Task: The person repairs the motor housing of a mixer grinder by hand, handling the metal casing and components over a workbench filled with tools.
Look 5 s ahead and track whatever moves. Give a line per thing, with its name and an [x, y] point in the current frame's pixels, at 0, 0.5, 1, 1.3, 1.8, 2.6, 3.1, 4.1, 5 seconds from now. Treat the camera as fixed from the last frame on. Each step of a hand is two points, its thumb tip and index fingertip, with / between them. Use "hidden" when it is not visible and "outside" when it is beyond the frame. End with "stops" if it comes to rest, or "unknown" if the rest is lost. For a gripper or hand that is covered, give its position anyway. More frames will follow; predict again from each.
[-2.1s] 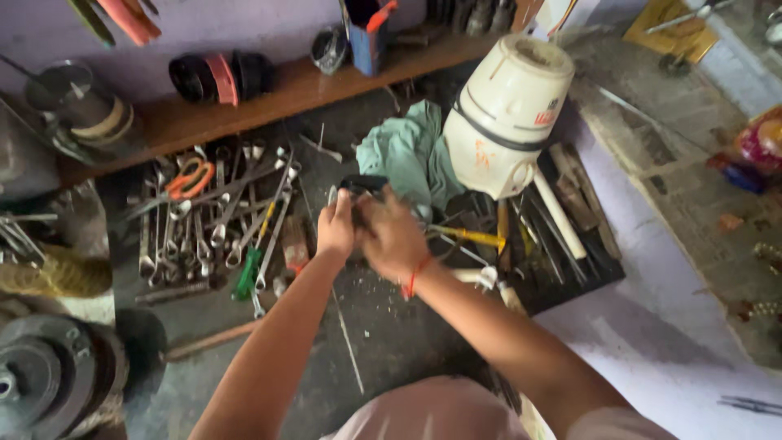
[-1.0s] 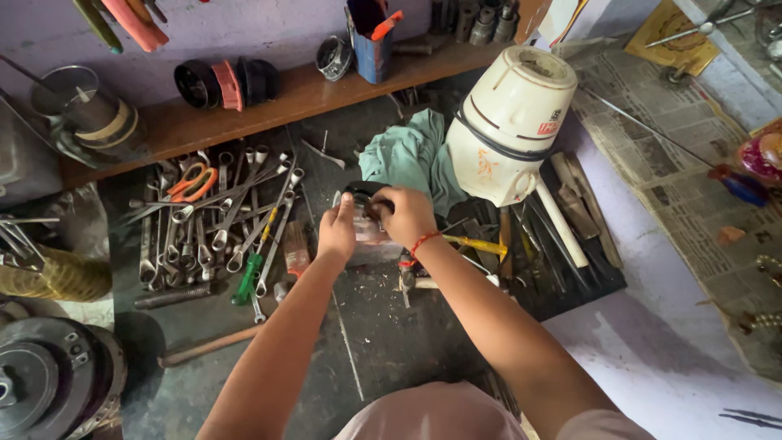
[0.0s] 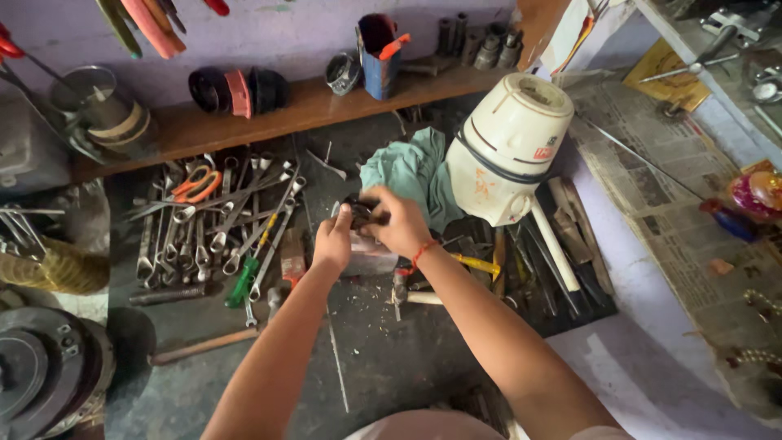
small dark scouring pad: [367, 215] [357, 228] [373, 220] [370, 214] [389, 211] [376, 212] [372, 224] [364, 231] [381, 238]
left hand: [346, 206]/[357, 225] [341, 205]/[356, 229] [344, 202]/[355, 218] [346, 199]/[351, 222] [348, 203]/[354, 227] [353, 201]/[356, 221] [357, 200]/[349, 211] [348, 210]/[358, 211] [356, 201]/[356, 219]
right hand: [365, 226]/[364, 202] [358, 231]/[350, 218] [367, 218]/[367, 215] [365, 215]/[366, 213] [386, 207]/[386, 207] [372, 204]/[374, 204] [367, 217]/[368, 216] [371, 220]/[371, 223] [373, 239]/[374, 235]

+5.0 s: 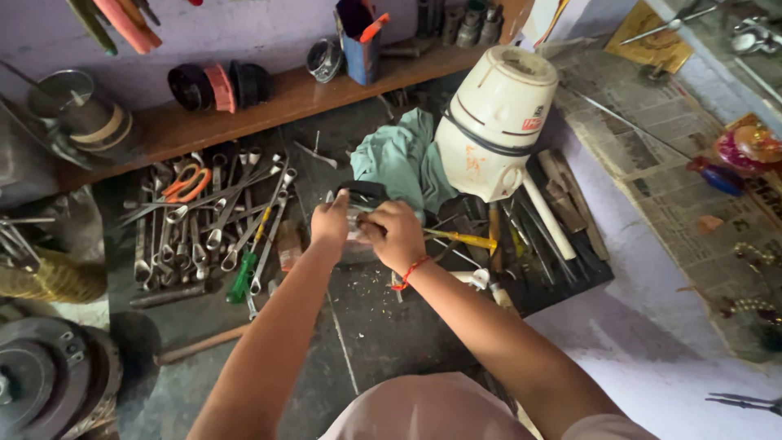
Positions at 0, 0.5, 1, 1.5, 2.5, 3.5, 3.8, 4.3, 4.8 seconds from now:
small dark scouring pad: [369, 226] [360, 235] [359, 203] [355, 210] [358, 231] [367, 226] [369, 213] [355, 211] [356, 213]
right hand: [362, 228]/[363, 223] [360, 240]/[360, 236] [356, 201]/[355, 201] [357, 203]/[357, 205] [367, 226]/[357, 223] [363, 228]/[361, 218] [360, 219]/[362, 209] [359, 211]/[352, 209] [357, 216]/[354, 212]

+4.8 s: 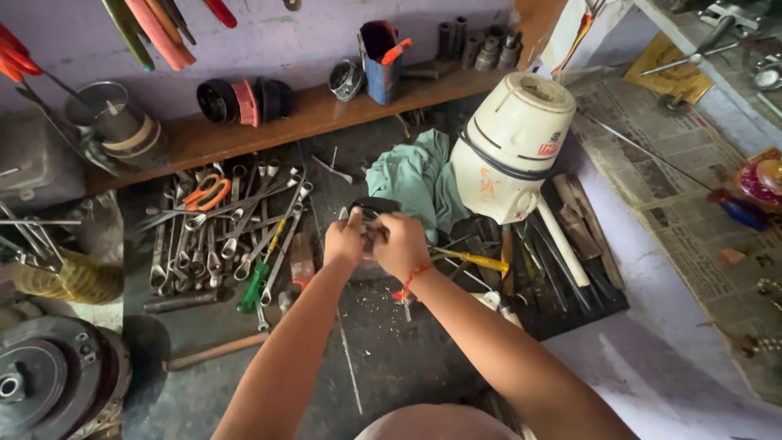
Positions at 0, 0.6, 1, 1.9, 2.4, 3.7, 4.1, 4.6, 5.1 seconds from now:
yellow-handled screwdriver: [468, 258] [468, 258] [468, 258] [468, 258] [468, 258] [468, 258] [468, 258] [462, 239] [416, 254]
small dark scouring pad: [376, 230] [389, 240] [376, 238] [377, 237] [378, 229] [368, 218] [426, 262] hidden hidden
left hand: [357, 208]/[363, 229] [358, 207]/[362, 226] [358, 207]/[359, 223] [357, 207]/[361, 228] [360, 208]/[363, 226] [355, 207]/[363, 227] [364, 225]/[362, 232] [359, 215]/[359, 232] [348, 211]/[356, 235]
right hand: [378, 233]/[374, 229] [382, 238]/[379, 232] [380, 236]/[373, 232] [381, 240]/[377, 238] [376, 228]/[375, 224] [365, 213]/[363, 209] [416, 267]/[414, 261] [468, 249]/[470, 246] [429, 269]/[423, 255]

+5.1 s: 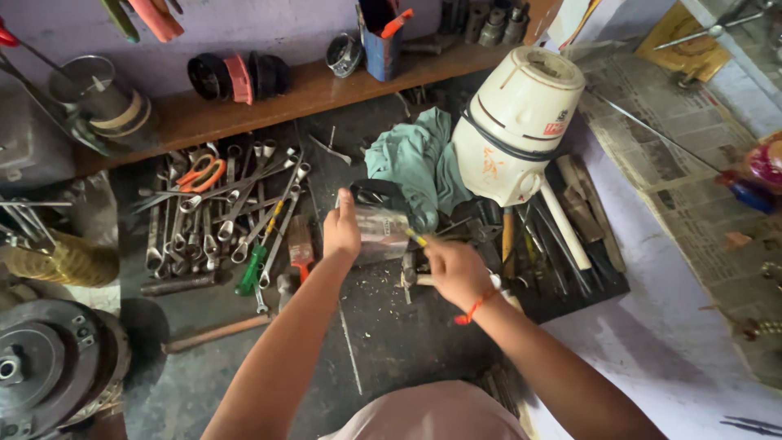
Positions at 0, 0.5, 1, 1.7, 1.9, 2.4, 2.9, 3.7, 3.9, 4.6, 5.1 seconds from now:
yellow-handled screwdriver: [414, 236] [412, 232] [407, 239] [410, 237] [408, 242] [418, 231] [413, 235] [401, 248] [402, 247] [404, 242] [402, 234]
left hand: [343, 190]/[352, 216] [343, 187]/[349, 214] [340, 187]/[347, 209] [346, 189]/[347, 208] [343, 187]/[349, 209] [349, 188]/[352, 210] [353, 194]/[350, 195] [344, 184]/[348, 208] [345, 183]/[348, 207] [345, 185]/[354, 213] [348, 187]/[357, 215]
right hand: [427, 251]/[421, 236] [424, 269]/[418, 249] [418, 254]/[412, 241] [420, 255]/[413, 244] [420, 254]/[415, 246] [428, 250]/[421, 241] [423, 256]/[419, 243] [420, 263]/[407, 241] [419, 261]/[404, 243] [424, 262]/[405, 241] [415, 254]/[406, 233]

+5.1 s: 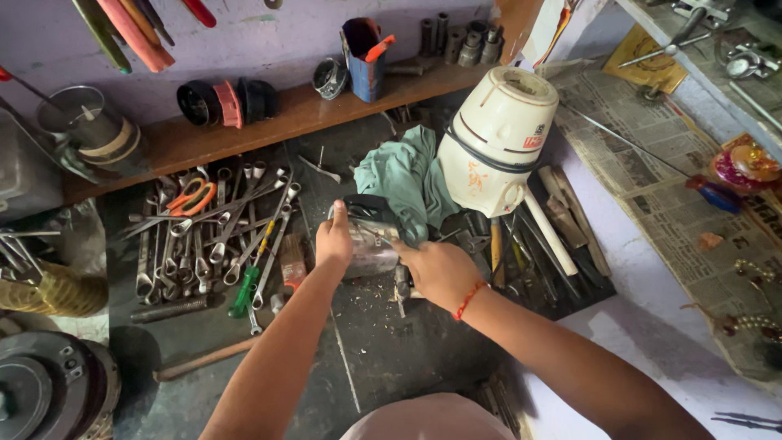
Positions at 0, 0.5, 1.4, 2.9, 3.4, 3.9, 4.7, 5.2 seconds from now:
yellow-handled screwdriver: [392, 242] [418, 233] [521, 208] stops
small dark scouring pad: hidden hidden [394, 236] [373, 233] [375, 233] hidden hidden [361, 218]
left hand: [339, 202]/[349, 230] [356, 222]/[350, 225] [347, 210]/[348, 220] [350, 209]/[348, 223] [352, 211]/[347, 222] [344, 209]/[350, 221] stops
right hand: [407, 264]/[397, 243] [419, 242]/[416, 231] [395, 238]/[389, 230] [363, 238]/[374, 227] [370, 230]/[368, 221] [349, 274]/[353, 227] [360, 296]/[354, 229] [358, 216]/[360, 213]

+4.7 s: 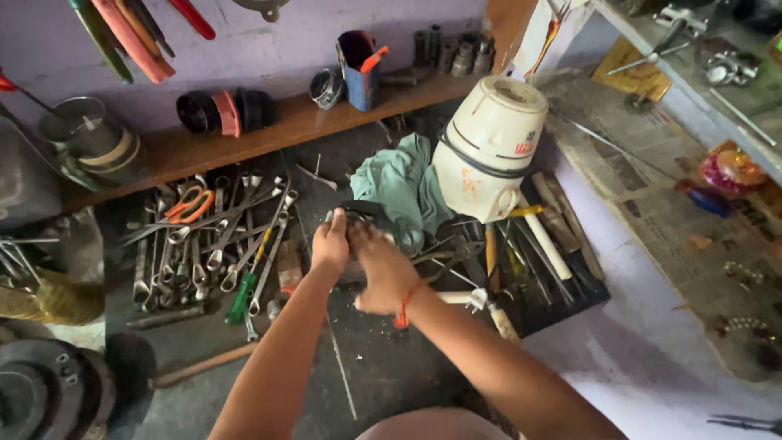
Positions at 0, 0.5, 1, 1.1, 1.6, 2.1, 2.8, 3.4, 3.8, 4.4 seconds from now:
small dark scouring pad: hidden [360, 221] [353, 209] [353, 205] [355, 241] [360, 235] [369, 226] [367, 228] stops
right hand: [360, 298]/[353, 232] [357, 219]/[359, 217] [355, 203]/[352, 204] [357, 199]/[354, 196] [357, 253]/[358, 222] [350, 279]/[339, 247] [360, 225]/[360, 220] [366, 223]/[364, 221] [370, 232]/[367, 232] [363, 229]/[363, 230]

